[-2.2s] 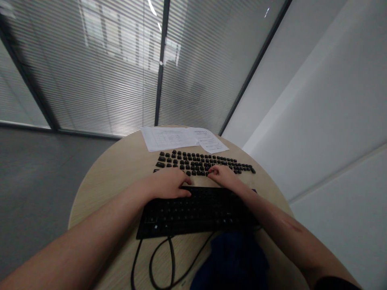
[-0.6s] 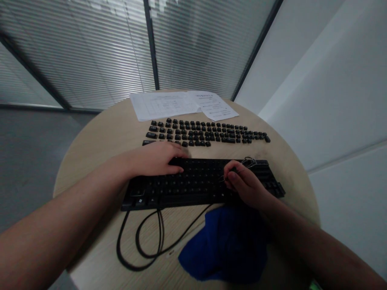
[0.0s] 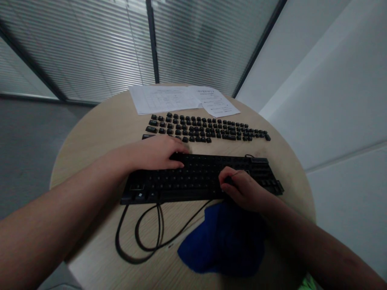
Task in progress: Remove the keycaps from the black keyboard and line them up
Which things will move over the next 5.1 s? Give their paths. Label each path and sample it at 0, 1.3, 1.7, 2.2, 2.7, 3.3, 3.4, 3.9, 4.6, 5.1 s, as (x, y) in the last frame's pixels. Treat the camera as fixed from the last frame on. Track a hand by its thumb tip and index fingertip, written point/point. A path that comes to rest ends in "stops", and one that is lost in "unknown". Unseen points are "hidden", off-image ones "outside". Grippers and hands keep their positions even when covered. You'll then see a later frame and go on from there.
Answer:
wire keycap puller: (235, 177) (238, 171) (239, 171) (240, 162) hidden hidden hidden hidden (250, 160) (243, 168)
small black keycap: hidden (224, 192) (220, 177) (222, 166) (215, 139) stops
left hand: (182, 164)/(190, 158) (207, 182)/(212, 182) (211, 183)/(215, 181) (208, 172)/(214, 160) (184, 140)/(186, 140) (183, 138)/(184, 140) (184, 138)/(185, 141) (184, 139)/(185, 141) (185, 158)/(189, 154) (183, 167)/(192, 157)
right hand: (218, 185)/(221, 190) (234, 160)/(234, 176) (219, 182)/(209, 176) (223, 168)/(218, 166) (215, 139)/(217, 137) (214, 141)/(216, 140) (215, 141)/(218, 140) (214, 141)/(217, 140) (242, 162)/(238, 162) (229, 175)/(229, 175)

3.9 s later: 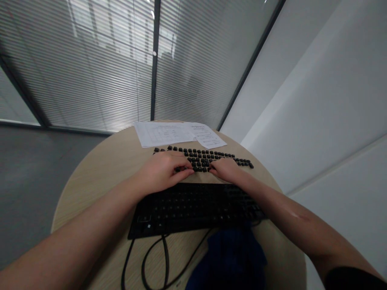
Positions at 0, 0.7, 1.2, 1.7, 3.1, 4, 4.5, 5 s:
wire keycap puller: hidden (243, 187) (238, 194) (236, 200) (235, 202) (236, 211) (236, 209) hidden
small black keycap: hidden hidden hidden hidden (222, 205) (227, 208) (225, 211) (215, 170)
left hand: (192, 170)/(192, 172) (190, 187)/(192, 183) (187, 195)/(193, 186) (187, 196)/(193, 185) (216, 212)/(216, 212) (221, 211)/(221, 212) (220, 219)/(226, 212) (192, 195)/(186, 197)
right hand: (210, 170)/(212, 169) (237, 189)/(233, 188) (228, 201)/(228, 201) (224, 208)/(227, 209) (239, 190)/(228, 205) (220, 215)/(218, 209) (219, 218)/(219, 211) (215, 172)/(215, 171)

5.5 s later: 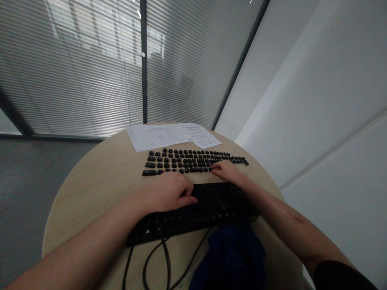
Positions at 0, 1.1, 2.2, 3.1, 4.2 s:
wire keycap puller: hidden (251, 181) (245, 192) (245, 201) (240, 201)
left hand: (193, 201)/(182, 202) (191, 193)/(179, 197) (187, 204)/(179, 203) (187, 201)/(180, 201) (195, 215)/(186, 201)
right hand: (212, 171)/(211, 169) (256, 168)/(248, 177) (240, 192)/(237, 202) (235, 206)/(237, 212) (232, 207)/(232, 207)

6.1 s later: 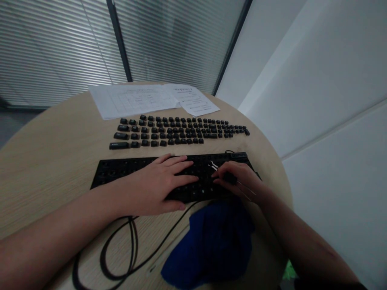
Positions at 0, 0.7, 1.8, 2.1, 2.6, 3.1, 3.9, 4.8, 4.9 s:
wire keycap puller: (228, 176) (226, 176) (236, 162) (237, 161) (239, 161) (240, 163) (239, 158) (219, 141) (218, 140)
wide black keycap: (215, 179) (212, 179) (220, 162) (220, 162) (222, 161) (222, 163) (224, 158) (212, 143) (210, 142)
left hand: (183, 204)/(197, 179) (183, 205)/(198, 180) (183, 204)/(198, 180) (192, 207)/(208, 181) (197, 206)/(205, 185) (198, 204)/(205, 185) (182, 185)/(186, 165) (176, 192)/(185, 169) (176, 192)/(184, 169)
right hand: (214, 181)/(217, 180) (215, 184)/(216, 179) (220, 166)/(228, 161) (219, 166)/(228, 160) (221, 164)/(231, 158) (221, 167)/(232, 162) (223, 161)/(230, 156) (214, 145)/(213, 142) (213, 145)/(213, 142)

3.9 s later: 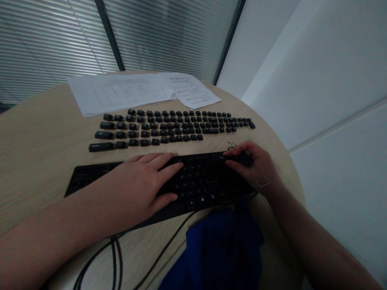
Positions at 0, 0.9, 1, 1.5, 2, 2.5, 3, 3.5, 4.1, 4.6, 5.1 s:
wire keycap puller: (244, 159) (221, 137) (219, 137) (218, 134) (276, 156) (261, 163) (266, 166) (262, 169) (257, 171) (252, 179) (258, 171)
wide black keycap: (227, 159) (212, 139) (211, 139) stops
left hand: (178, 193)/(183, 167) (171, 201)/(181, 172) (170, 202)/(180, 173) (171, 201)/(182, 171) (169, 195)/(182, 168) (160, 186)/(173, 164) stops
right hand: (225, 162)/(234, 156) (215, 142)/(214, 139) (214, 142)/(213, 138) (213, 139)/(210, 135) (272, 142)/(265, 145) (262, 165)/(254, 163) (266, 161)/(256, 165) unknown

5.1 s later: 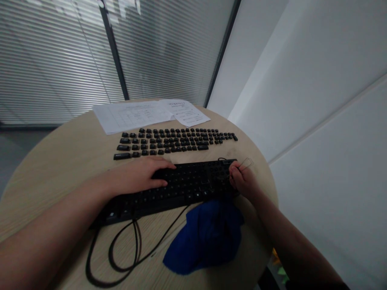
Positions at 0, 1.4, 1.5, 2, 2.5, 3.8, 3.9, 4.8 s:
wire keycap puller: (238, 170) (241, 171) (238, 172) (207, 203) (200, 200) hidden hidden (251, 148)
small black keycap: hidden (226, 175) (220, 174) (186, 176) (181, 173) (216, 147) (213, 147) (211, 146)
left hand: (166, 182)/(176, 170) (167, 181)/(176, 170) (170, 180)/(176, 170) (187, 174)/(180, 175) (182, 175)/(177, 178) (174, 166)/(173, 172) (174, 173)/(173, 178) (171, 173)/(170, 177)
right hand: (228, 168)/(231, 175) (240, 160)/(241, 170) (235, 167)/(236, 175) (198, 200)/(199, 205) (189, 198)/(191, 203) (217, 148)/(216, 146) (215, 149)/(214, 146) (255, 134)/(241, 139)

